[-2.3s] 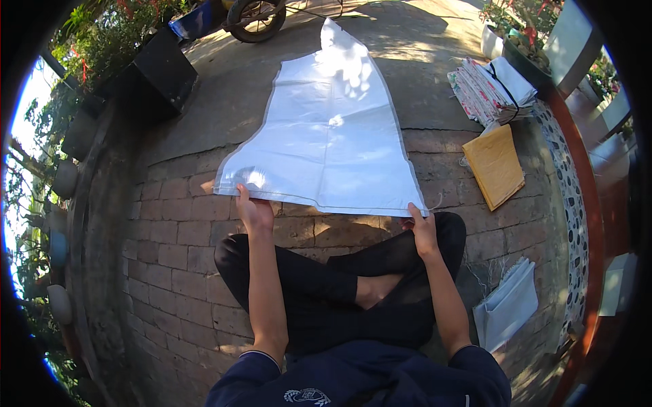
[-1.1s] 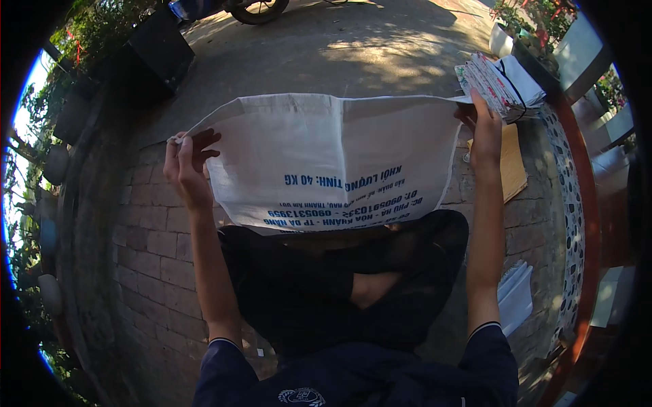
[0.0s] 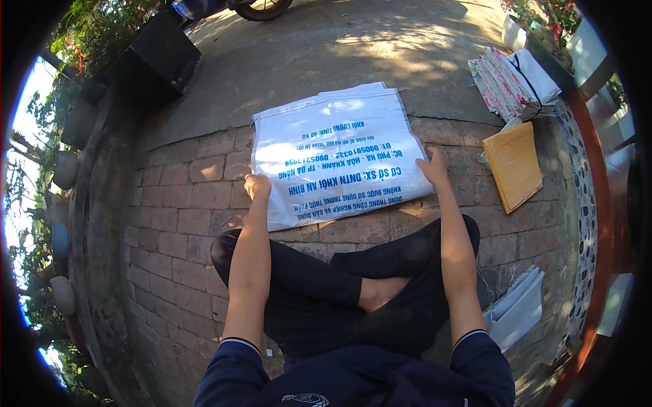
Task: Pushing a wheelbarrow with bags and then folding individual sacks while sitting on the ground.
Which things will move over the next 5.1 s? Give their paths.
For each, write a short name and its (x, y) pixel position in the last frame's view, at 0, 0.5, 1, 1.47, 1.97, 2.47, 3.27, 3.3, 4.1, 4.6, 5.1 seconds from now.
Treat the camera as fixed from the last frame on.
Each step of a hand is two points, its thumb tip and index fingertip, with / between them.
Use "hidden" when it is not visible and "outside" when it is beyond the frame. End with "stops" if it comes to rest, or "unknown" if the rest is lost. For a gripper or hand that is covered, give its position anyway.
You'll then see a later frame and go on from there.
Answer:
white sack with blue and red print: (338, 156) (332, 156) (342, 151) (342, 145) (356, 146) (362, 163) (374, 151) (371, 147) (356, 150) (338, 157) (190, 183)
left hand: (261, 177)/(255, 180) (263, 180)/(253, 185) (272, 183)/(269, 185) (279, 166)/(279, 162) (350, 187)/(345, 170) (363, 215)/(362, 203) (358, 203)/(357, 181) (355, 197)/(350, 177) (341, 185)/(338, 185) (324, 163)/(328, 157) (174, 209)/(174, 205)
right hand: (418, 160)/(428, 150) (413, 171)/(419, 161) (388, 166)/(392, 146) (343, 218)/(345, 182) (357, 203)/(346, 205) (367, 219)/(376, 221) (402, 181)/(406, 169) (399, 179)/(396, 166) (359, 199)/(355, 202) (354, 197)/(351, 208) (352, 229)/(357, 220)

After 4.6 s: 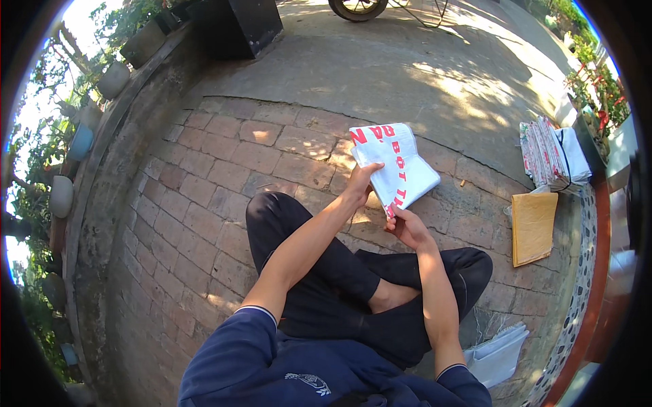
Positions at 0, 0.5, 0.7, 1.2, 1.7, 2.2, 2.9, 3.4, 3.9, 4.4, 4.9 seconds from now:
white sack with blue and red print: (395, 165) (250, 134) (234, 178) (228, 184) (253, 181) stops
yellow urea sack: (533, 227) (533, 227) (533, 227) (532, 226) (536, 235) (501, 184) (387, 195) (392, 200) (395, 206) (439, 65) (481, 42)
left hand: (383, 164)/(385, 161) (223, 152)/(223, 149) (217, 194)/(217, 194) (207, 208)/(205, 210) (338, 139)/(334, 131) (390, 188)/(390, 152) (396, 208)/(395, 201) (402, 198)/(390, 207) (404, 197)/(389, 207) outside (205, 15)/outside
right hand: (397, 204)/(391, 213) (380, 234)/(386, 228) (383, 236)/(386, 227) (507, 258)/(518, 250) (531, 269)/(530, 272) (457, 186)/(459, 176) (413, 193)/(419, 187) (427, 198)/(418, 194) (424, 188)/(421, 194) (568, 69)/(558, 59) (563, 223)/(554, 219)

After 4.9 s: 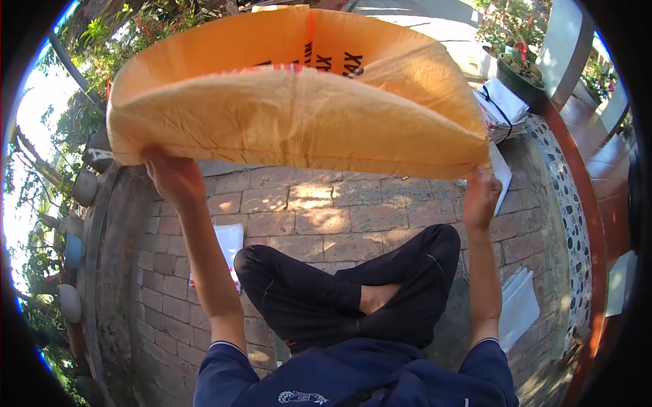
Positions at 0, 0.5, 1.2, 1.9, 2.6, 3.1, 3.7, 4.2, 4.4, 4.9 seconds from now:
yellow urea sack: (301, 102) (289, 197) (271, 229) (285, 230) (290, 225) (259, 173) (277, 196) (279, 188) (280, 183) (293, 184)
left hand: (139, 149)/(138, 123) (218, 265)/(221, 251) (184, 287)/(187, 269) (157, 298)/(169, 287) (140, 255)/(149, 251) (172, 167)/(175, 160) (220, 269)/(211, 274) (215, 238)/(214, 242) (211, 229)/(211, 232) (229, 257)/(228, 252)
right hand: (483, 168)/(473, 170) (413, 239)/(410, 249) (367, 332)/(375, 333) (458, 283)/(442, 300) (494, 254)/(478, 287) (333, 82)/(310, 93) (326, 193)/(338, 183) (345, 193)/(353, 187) (355, 184)/(360, 185) (371, 194)/(373, 200)

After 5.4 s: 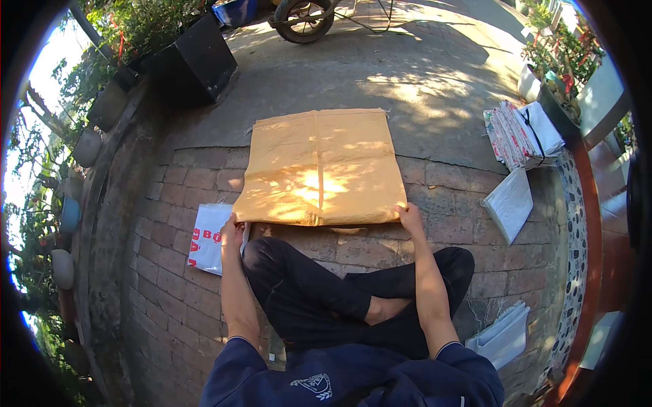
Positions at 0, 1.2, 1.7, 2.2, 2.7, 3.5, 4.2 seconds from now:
yellow urea sack: (321, 170) (328, 172) (331, 176) (330, 179) (365, 182) stops
left hand: (232, 212)/(238, 214) (237, 219)/(240, 220) (243, 216)/(246, 218) (255, 222)/(246, 227) (352, 179)/(349, 175) (358, 252)/(363, 236) (366, 265)/(365, 236)
right hand: (400, 204)/(402, 208) (402, 207)/(411, 195) (411, 216)/(416, 210) (328, 249)/(333, 227) (326, 244)/(335, 225) (360, 244)/(369, 248) (370, 240)/(373, 241)

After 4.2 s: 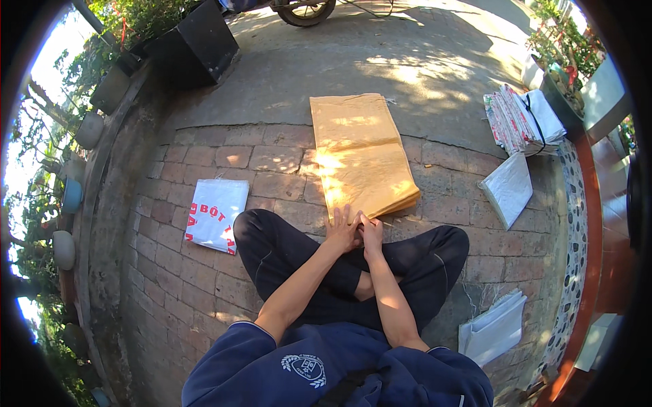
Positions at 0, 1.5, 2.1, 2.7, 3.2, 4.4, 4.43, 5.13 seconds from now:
yellow urea sack: (362, 156) (379, 183) (272, 169) (219, 214) (198, 214) (205, 226) (209, 221) (208, 219)
left hand: (359, 241)/(359, 212) (357, 207)/(354, 206) (241, 177)/(244, 169) (206, 239)/(200, 234) (194, 246)/(195, 240) (216, 246)/(211, 251) (211, 252)/(206, 257) (213, 221)/(209, 215)
right hand: (364, 216)/(367, 218) (399, 203)/(423, 202) (317, 176)/(315, 168) (368, 219)/(363, 218) (356, 226)/(354, 225) (382, 220)/(384, 213) (395, 216)/(398, 209) (487, 201)/(495, 193)

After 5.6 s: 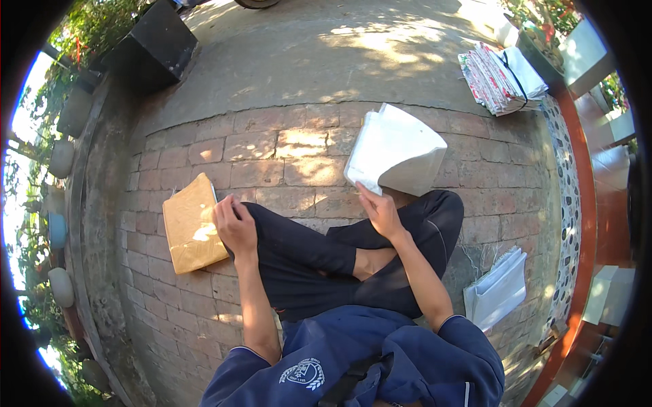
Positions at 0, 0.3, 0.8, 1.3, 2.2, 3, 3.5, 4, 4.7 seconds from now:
white sack with blue and red print: (395, 153) (343, 194) (361, 75) (410, 32) (293, 26) (349, 155) (352, 177) outside (386, 104)
left hand: (238, 202)/(234, 196) (313, 178)/(292, 162) (237, 16)/(244, 16) unknown
right hand: (366, 196)/(363, 182) (362, 257)/(357, 246) (484, 58)/(481, 57) (556, 70)/(572, 67) outside (448, 216)/(444, 215) (529, 170)/(520, 161) unknown

